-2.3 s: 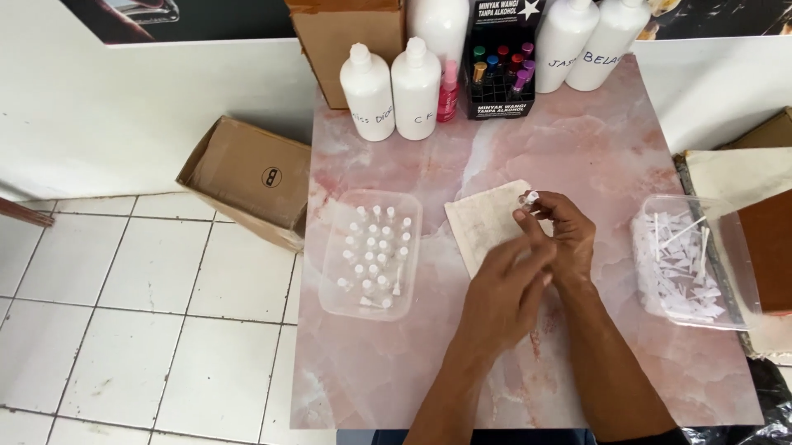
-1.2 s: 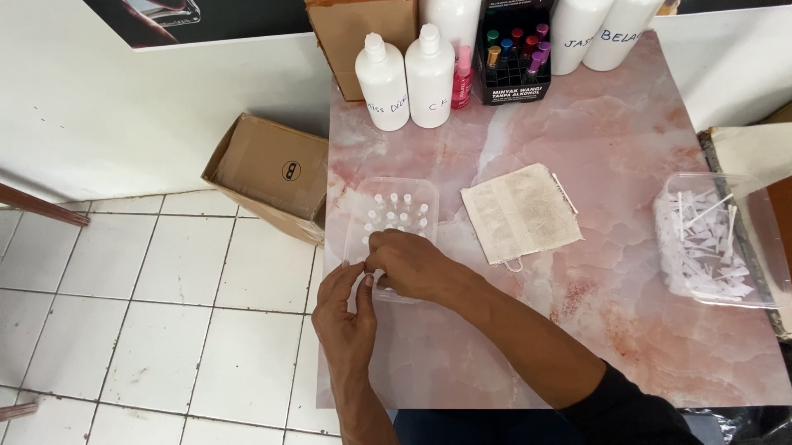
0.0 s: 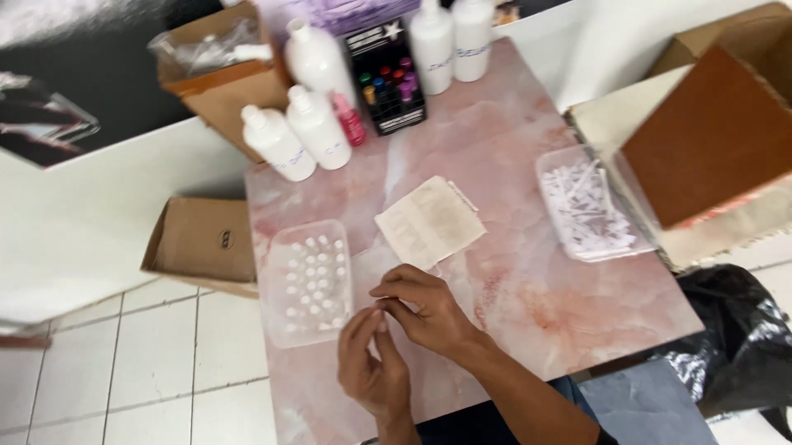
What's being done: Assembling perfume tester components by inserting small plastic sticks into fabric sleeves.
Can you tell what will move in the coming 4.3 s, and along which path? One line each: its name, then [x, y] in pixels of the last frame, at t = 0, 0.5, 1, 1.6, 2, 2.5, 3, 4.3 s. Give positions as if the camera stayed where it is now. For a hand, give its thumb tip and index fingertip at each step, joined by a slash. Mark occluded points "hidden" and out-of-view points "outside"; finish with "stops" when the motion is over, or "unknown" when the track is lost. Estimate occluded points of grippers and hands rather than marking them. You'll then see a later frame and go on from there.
small clear glass vial: hidden hidden hidden hidden hidden [715, 73] [424, 200] [410, 208]
left hand: [378, 321]/[379, 314] [573, 233]/[581, 225] outside outside outside [701, 92]/[730, 41] [434, 201]/[428, 187] [417, 210]/[410, 197]
right hand: [383, 300]/[369, 293] [608, 213]/[606, 206] [767, 62]/[758, 55] [723, 116]/[712, 115] [778, 92]/[765, 96] [743, 68]/[741, 62] [430, 192]/[420, 191] [439, 204]/[447, 205]

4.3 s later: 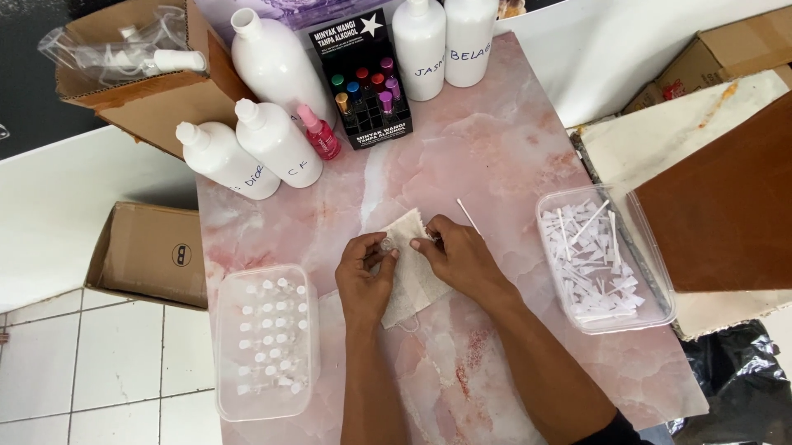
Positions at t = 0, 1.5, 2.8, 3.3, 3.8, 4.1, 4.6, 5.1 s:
left hand: [394, 251]/[386, 236] [404, 255]/[404, 240] [399, 246]/[389, 234] [404, 256]/[405, 244] [391, 242]/[381, 236] [396, 245]/[398, 235] [390, 240]/[379, 230] [395, 242]/[386, 223]
right hand: [418, 246]/[428, 244] [409, 236]/[396, 239] [399, 232]/[394, 231] [399, 230]/[403, 242] [404, 232]/[388, 222] [403, 231]/[400, 218] [401, 239]/[385, 234] [400, 246]/[399, 225]

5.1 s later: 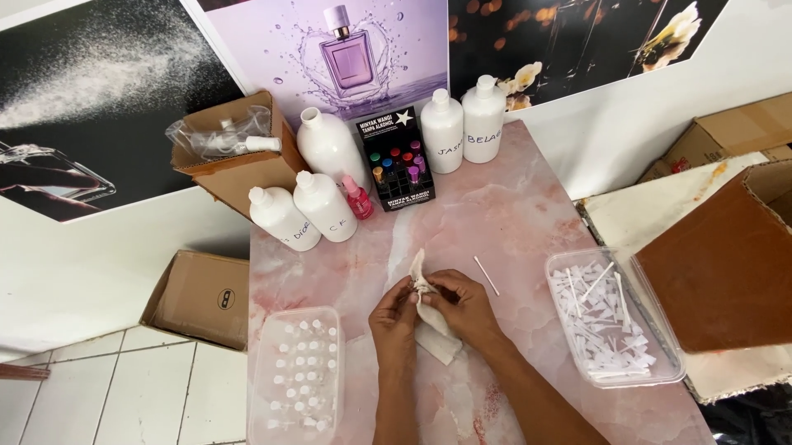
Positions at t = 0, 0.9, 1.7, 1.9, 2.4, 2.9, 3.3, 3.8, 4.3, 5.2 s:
cream fabric drawstring pouch: [429, 314] [428, 321] [427, 321] [427, 325] [426, 323] [429, 332] [434, 338] [428, 333] [430, 326] [434, 312]
small clear glass vial: [415, 288] [406, 291] [412, 292] [414, 292] [417, 292] [421, 291] [432, 301] [420, 295] [417, 288] [411, 291]
left hand: [417, 294]/[410, 277] [412, 291]/[401, 278] [410, 290]/[408, 282] [419, 291]/[413, 286] [411, 292]/[411, 288] [418, 293]/[421, 278] [428, 302]/[437, 289] [420, 295]/[415, 285] stops
right hand: [422, 298]/[422, 279] [420, 308]/[417, 290] [415, 300]/[416, 292] [422, 307]/[414, 287] [425, 294]/[423, 292] [427, 306]/[413, 296] [431, 314]/[434, 318] [424, 307]/[415, 293] [422, 299]/[423, 297] [421, 292]/[423, 283]

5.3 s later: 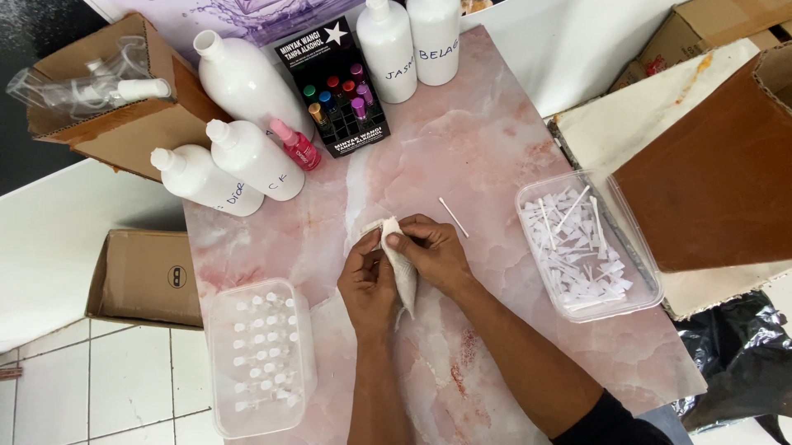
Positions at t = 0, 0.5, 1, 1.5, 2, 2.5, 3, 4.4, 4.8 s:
cream fabric drawstring pouch: [400, 263] [387, 273] [392, 265] [397, 263] [395, 263] [400, 269] [401, 265] [397, 262] [396, 260]
left hand: [389, 249]/[379, 234] [376, 245]/[359, 230] [385, 247]/[378, 231] [386, 246]/[372, 225] [375, 246]/[364, 235] [398, 249]/[389, 236] [385, 246]/[381, 234] [377, 242]/[374, 227] [376, 243]/[374, 230]
right hand: [386, 239]/[384, 236] [381, 261]/[376, 239] [383, 244]/[384, 237] [389, 234]/[388, 235] [387, 246]/[383, 241] stops

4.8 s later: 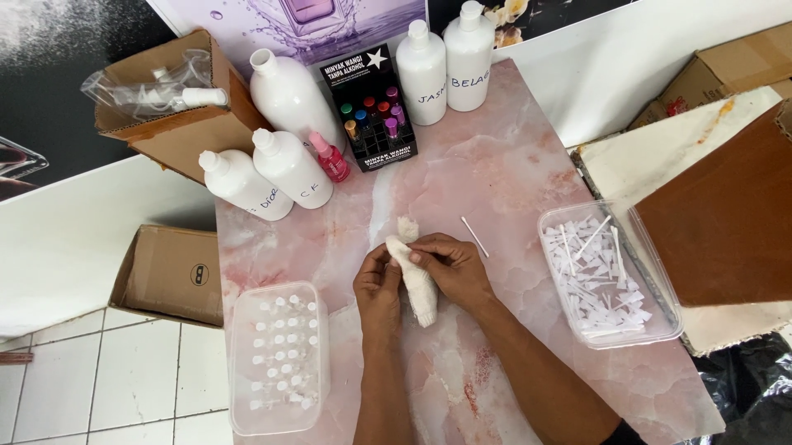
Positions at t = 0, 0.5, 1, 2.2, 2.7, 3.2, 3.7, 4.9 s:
cream fabric drawstring pouch: [416, 273] [412, 272] [416, 281] [402, 283] [405, 283] [408, 282] [408, 280] [399, 289]
left hand: [397, 255]/[396, 243] [399, 255]/[393, 247] [410, 257]/[410, 243] [402, 260]/[396, 243] [396, 257]/[394, 247] [408, 264]/[408, 255] [421, 270]/[415, 258] [396, 259]/[391, 250]
right hand: [408, 256]/[406, 247] [407, 263]/[407, 256] [413, 254]/[415, 239] [406, 266]/[407, 258] [404, 269]/[407, 258] [415, 259]/[417, 261] [416, 254]/[435, 268] [400, 276]/[404, 262]

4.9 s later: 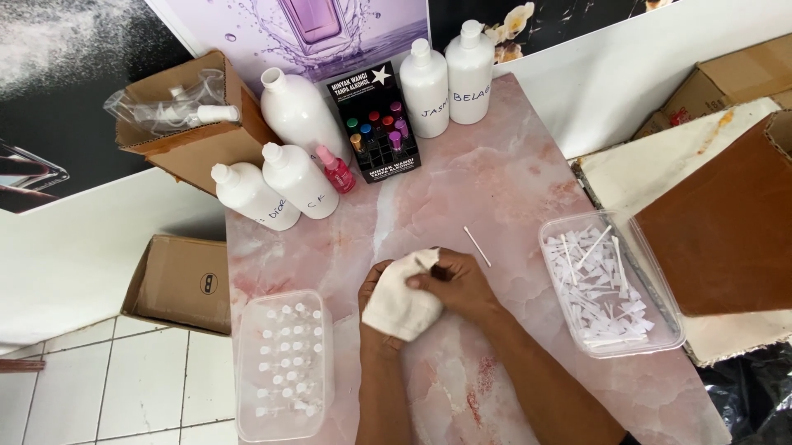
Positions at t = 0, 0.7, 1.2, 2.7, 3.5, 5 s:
cream fabric drawstring pouch: [403, 295] [414, 290] [416, 286] [412, 287] [406, 289] [423, 284]
left hand: [401, 266]/[396, 258] [412, 272]/[406, 264] [425, 269]/[418, 260] [426, 272]/[417, 260] [418, 275]/[405, 264] [422, 269]/[415, 259]
right hand: [404, 282]/[409, 269] [418, 266]/[420, 260] [423, 267]/[428, 264] [412, 265]/[418, 259] [413, 261]/[404, 258] [427, 264]/[412, 274]

